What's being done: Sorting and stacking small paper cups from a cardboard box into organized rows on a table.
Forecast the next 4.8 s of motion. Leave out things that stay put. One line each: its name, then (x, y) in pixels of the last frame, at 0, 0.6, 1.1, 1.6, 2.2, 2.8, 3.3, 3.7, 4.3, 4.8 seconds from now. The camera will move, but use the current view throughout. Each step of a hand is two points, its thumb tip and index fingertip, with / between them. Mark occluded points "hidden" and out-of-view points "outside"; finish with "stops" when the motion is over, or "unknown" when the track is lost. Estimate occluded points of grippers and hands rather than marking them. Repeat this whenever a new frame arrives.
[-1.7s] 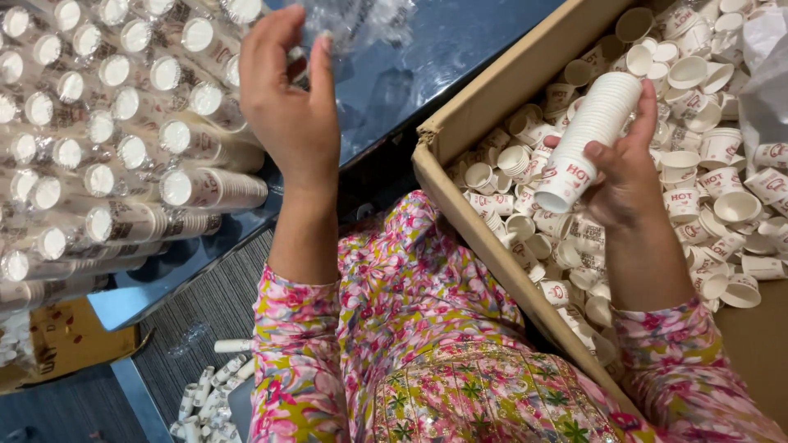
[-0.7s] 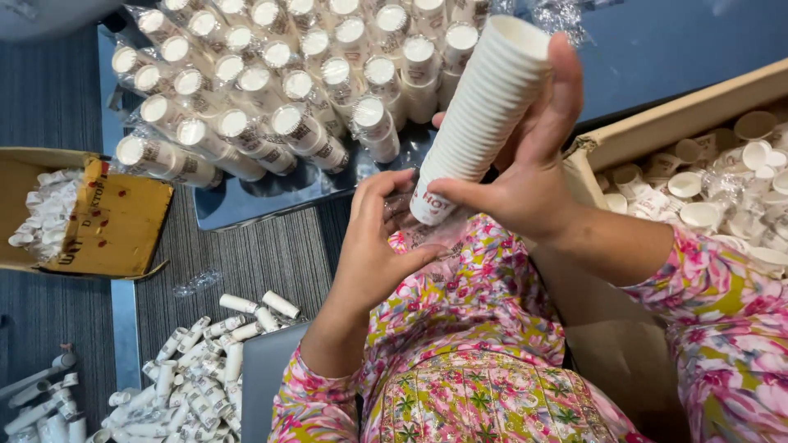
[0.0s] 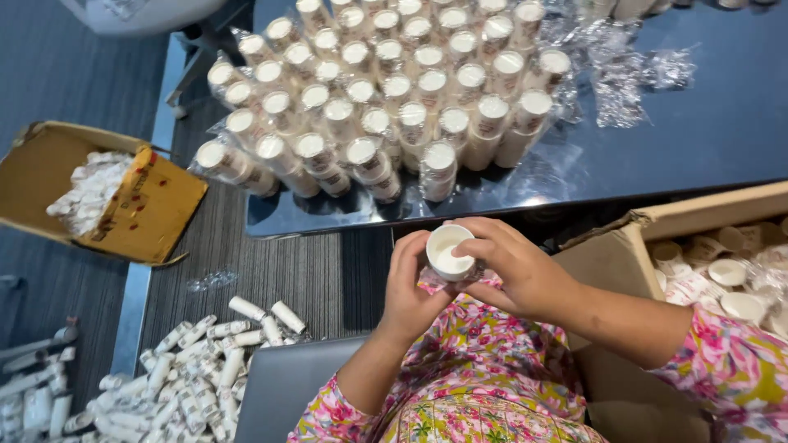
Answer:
tall stack of white paper cups: (451, 255) (426, 275) (448, 281) (484, 317) (472, 315) (572, 254) (609, 270) (634, 288) (556, 268) (459, 136)
clear plastic sleeve: (448, 278) (418, 279) (448, 284) (484, 322) (471, 319) (572, 252) (609, 272) (634, 288) (553, 272) (459, 136)
left hand: (460, 283)/(431, 235) (448, 294)/(411, 247) (457, 293)/(437, 272) (480, 279)/(468, 270) (496, 329)/(455, 296) (562, 290)/(564, 228) (607, 317)/(601, 274) (635, 326)/(627, 289) (536, 304)/(547, 270) (473, 157)/(431, 131)
right hand: (461, 289)/(458, 249) (466, 309)/(441, 262) (481, 283)/(462, 272) (508, 285)/(507, 243) (502, 297)/(502, 266) (612, 235)/(620, 212) (603, 304)/(648, 312) (624, 314)/(644, 311) (605, 208)/(592, 195) (616, 202)/(610, 176)

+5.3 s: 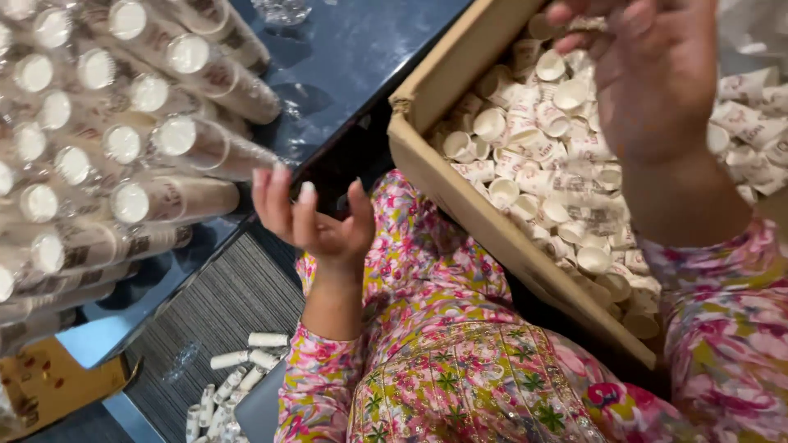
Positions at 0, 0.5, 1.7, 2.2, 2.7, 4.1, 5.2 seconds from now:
small white paper cup: hidden hidden hidden (580, 109) (553, 108) hidden hidden
left hand: (350, 179)/(305, 193) (541, 127)/(539, 75) (516, 146)/(555, 73) (530, 157)/(571, 96) (532, 150)/(546, 59) (531, 155)/(553, 60) (529, 146)/(535, 86)
right hand: (647, 9)/outside (526, 129)/(530, 115) (603, 109)/(610, 97) (579, 130)/(577, 107) (566, 128)/(568, 114) (564, 142)/(573, 124) (566, 151)/(566, 120)

